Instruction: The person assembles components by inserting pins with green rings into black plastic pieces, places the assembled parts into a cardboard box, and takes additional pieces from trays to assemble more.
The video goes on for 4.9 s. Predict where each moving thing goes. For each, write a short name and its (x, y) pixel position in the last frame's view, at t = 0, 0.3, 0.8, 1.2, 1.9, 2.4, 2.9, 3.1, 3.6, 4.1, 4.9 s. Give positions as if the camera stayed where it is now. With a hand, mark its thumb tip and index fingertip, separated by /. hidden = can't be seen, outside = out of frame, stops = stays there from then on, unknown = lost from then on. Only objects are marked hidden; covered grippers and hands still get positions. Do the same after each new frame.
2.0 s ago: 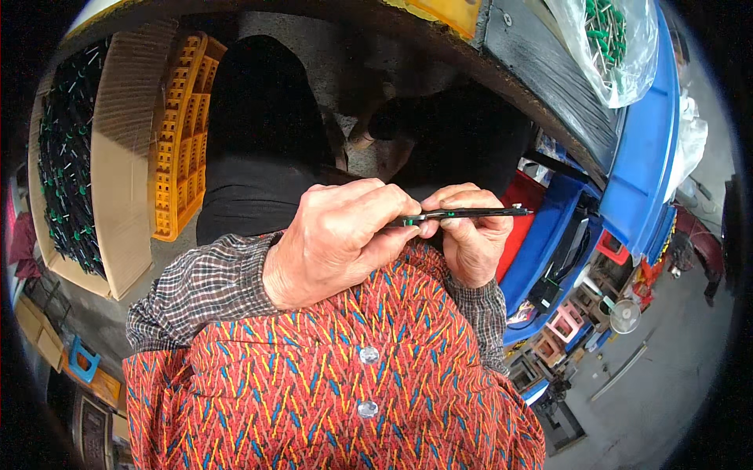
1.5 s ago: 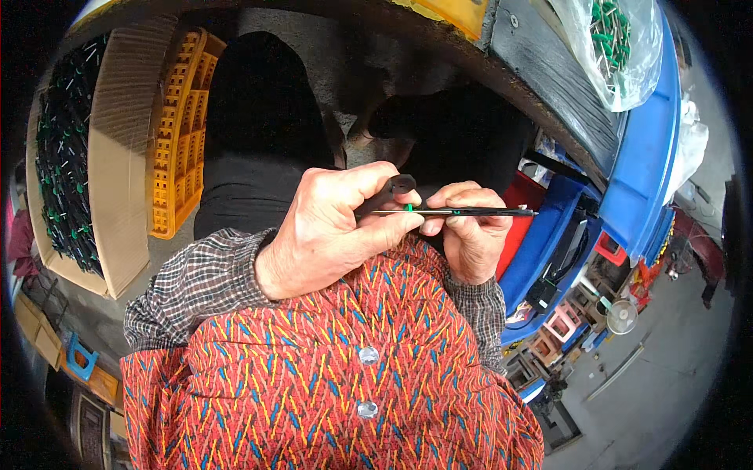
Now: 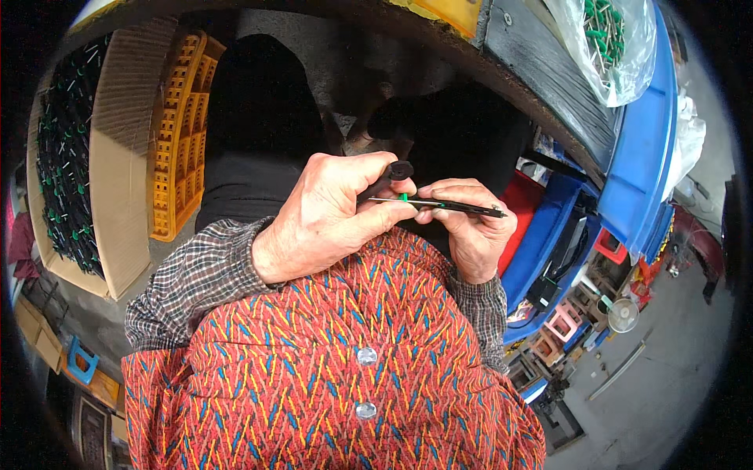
black two-legged compass assembly with green-ringed pin: (418, 201) (414, 202) (410, 203) (402, 203) (412, 206) (406, 204) (406, 204) (408, 206) (395, 176) (388, 169) (389, 168)
left hand: (406, 210)/(402, 195) (403, 213)/(402, 194) (398, 213)/(399, 196) (391, 214)/(392, 198) (377, 222)/(389, 207) (368, 228)/(391, 212) (369, 226)/(393, 210) (371, 228)/(393, 212) (381, 191)/(389, 170) (380, 185)/(384, 164) (377, 156)/(401, 142)
right hand: (430, 210)/(434, 194) (429, 211)/(430, 195) (427, 214)/(428, 197) (424, 212)/(425, 195) (413, 210)/(408, 205) (408, 204)/(403, 211) (417, 200)/(405, 167) (419, 197)/(404, 178) (431, 179)/(411, 172) (414, 178)/(404, 171) (421, 168)/(406, 177)

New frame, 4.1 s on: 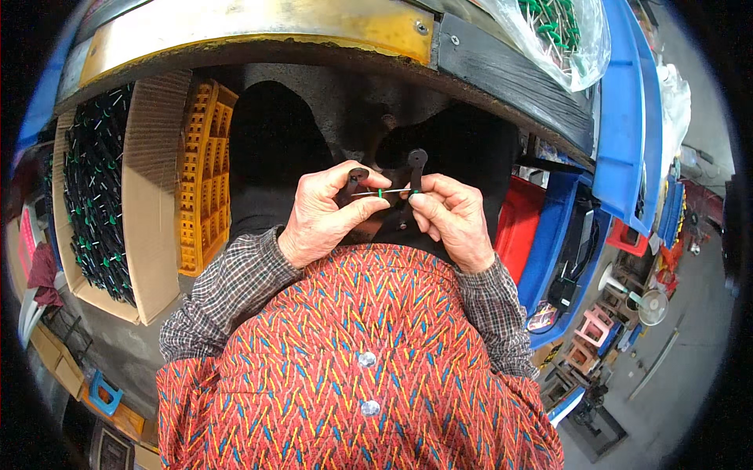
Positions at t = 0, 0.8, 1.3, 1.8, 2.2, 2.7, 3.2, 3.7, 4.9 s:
left hand: (382, 205)/(384, 186) (375, 178)/(396, 164) (384, 190)/(394, 168) (367, 176)/(379, 142) (371, 179)/(383, 129) (375, 176)/(390, 125) (379, 168)/(394, 130) (384, 168)/(395, 133) (396, 166)/(382, 151)
right hand: (413, 196)/(404, 191) (417, 185)/(406, 196) (415, 186)/(407, 199) (417, 182)/(406, 186) (399, 191)/(411, 176) (363, 248)/(428, 142) (374, 227)/(424, 148) (375, 229)/(415, 161) (368, 228)/(388, 182)

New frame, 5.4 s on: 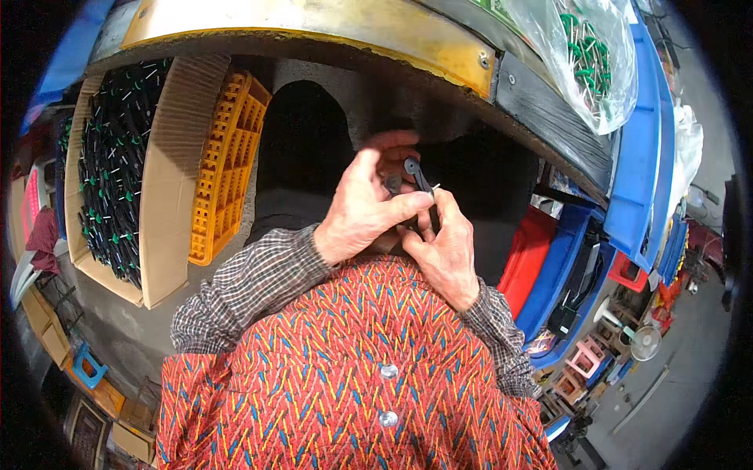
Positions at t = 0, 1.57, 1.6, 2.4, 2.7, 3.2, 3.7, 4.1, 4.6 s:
black two-legged compass assembly with green-ringed pin: (415, 192) (404, 192) (404, 191) (400, 195) (399, 195) (393, 199) stops
left hand: (425, 194)/(412, 150) (392, 193)/(399, 181) (392, 192)/(399, 181) (390, 193)/(399, 186) (390, 193)/(395, 173) (388, 178)/(390, 175) (387, 168)/(391, 170) (398, 173)/(402, 174) (396, 169)/(400, 173)
right hand: (404, 225)/(423, 200) (425, 207)/(411, 205) (426, 207)/(411, 204) (417, 209)/(403, 206) (417, 208)/(401, 207) (412, 210)/(398, 214) (413, 205)/(401, 202) (399, 205)/(395, 211) (392, 208)/(395, 210)

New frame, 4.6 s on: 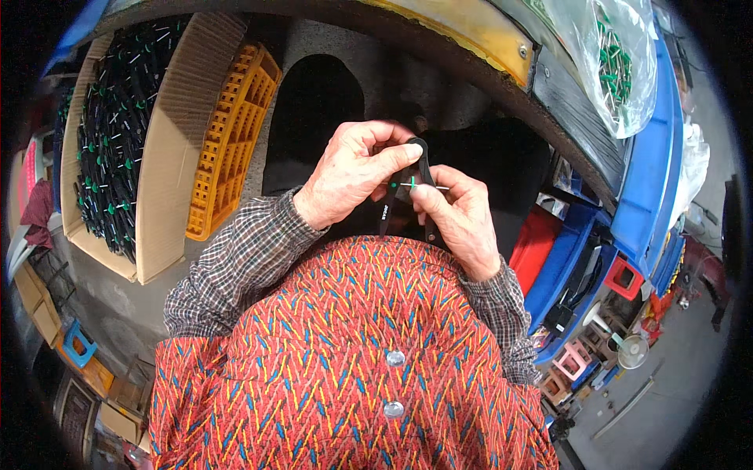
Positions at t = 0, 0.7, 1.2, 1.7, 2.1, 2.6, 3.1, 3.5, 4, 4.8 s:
right hand: (409, 189)/(410, 192) (408, 184)/(407, 195) (404, 186)/(404, 190) (403, 183)/(404, 192) (403, 186)/(405, 190) (402, 182)/(402, 193) (402, 183)/(400, 188) (403, 180)/(397, 185) (400, 190)/(400, 187) (396, 202)/(397, 185)

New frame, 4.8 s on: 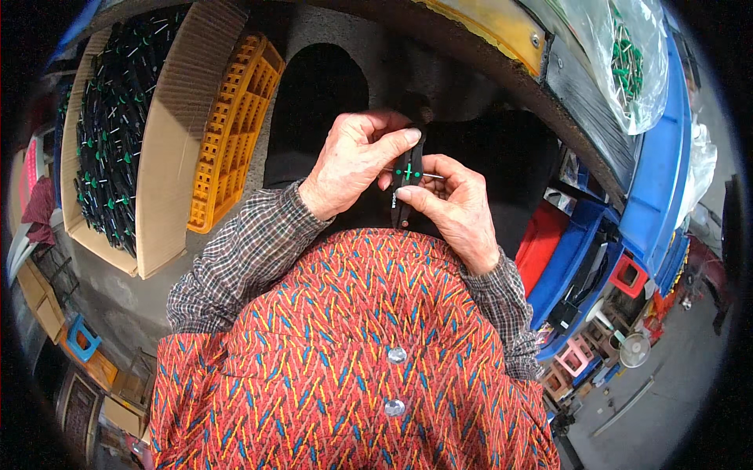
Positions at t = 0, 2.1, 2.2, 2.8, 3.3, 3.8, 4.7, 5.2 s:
black two-legged compass assembly with green-ringed pin: (408, 173) (102, 122) (102, 111) hidden hidden hidden hidden hidden
left hand: (414, 135)/(417, 138) (100, 118)/(102, 116) (96, 107)/(100, 105) (104, 103)/(98, 93) unknown

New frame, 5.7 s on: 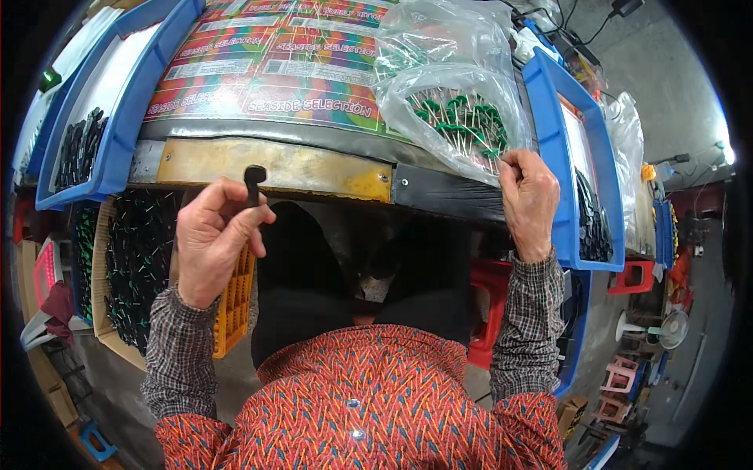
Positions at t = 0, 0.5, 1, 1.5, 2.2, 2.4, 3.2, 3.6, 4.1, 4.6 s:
black plastic leg with round head: (253, 195) (329, 233) (333, 265) (324, 276) (328, 279) (327, 278) (330, 282) (323, 281) (313, 296) (296, 304)
metal pin with green ring: (492, 154) (431, 229) (376, 281) (367, 297) (368, 292) (367, 291) (366, 292) (367, 298) (348, 312) (342, 318)
left hand: (259, 208)/(255, 204) (335, 255)/(338, 246) (345, 275)/(345, 277) (338, 283)/(336, 285) (338, 285)/(338, 288) (338, 285)/(338, 287) (339, 289)/(339, 294) (331, 294)/(333, 280) (316, 307)/(315, 294) (297, 310)/(301, 296)
right hand: (507, 163)/(507, 161) (448, 240)/(450, 236) (392, 285)/(395, 280) (383, 301)/(384, 311) (376, 295)/(386, 297) (376, 295)/(384, 298) (366, 304)/(366, 289) (362, 307)/(366, 297) (345, 323)/(348, 312) (340, 329)/(344, 313)

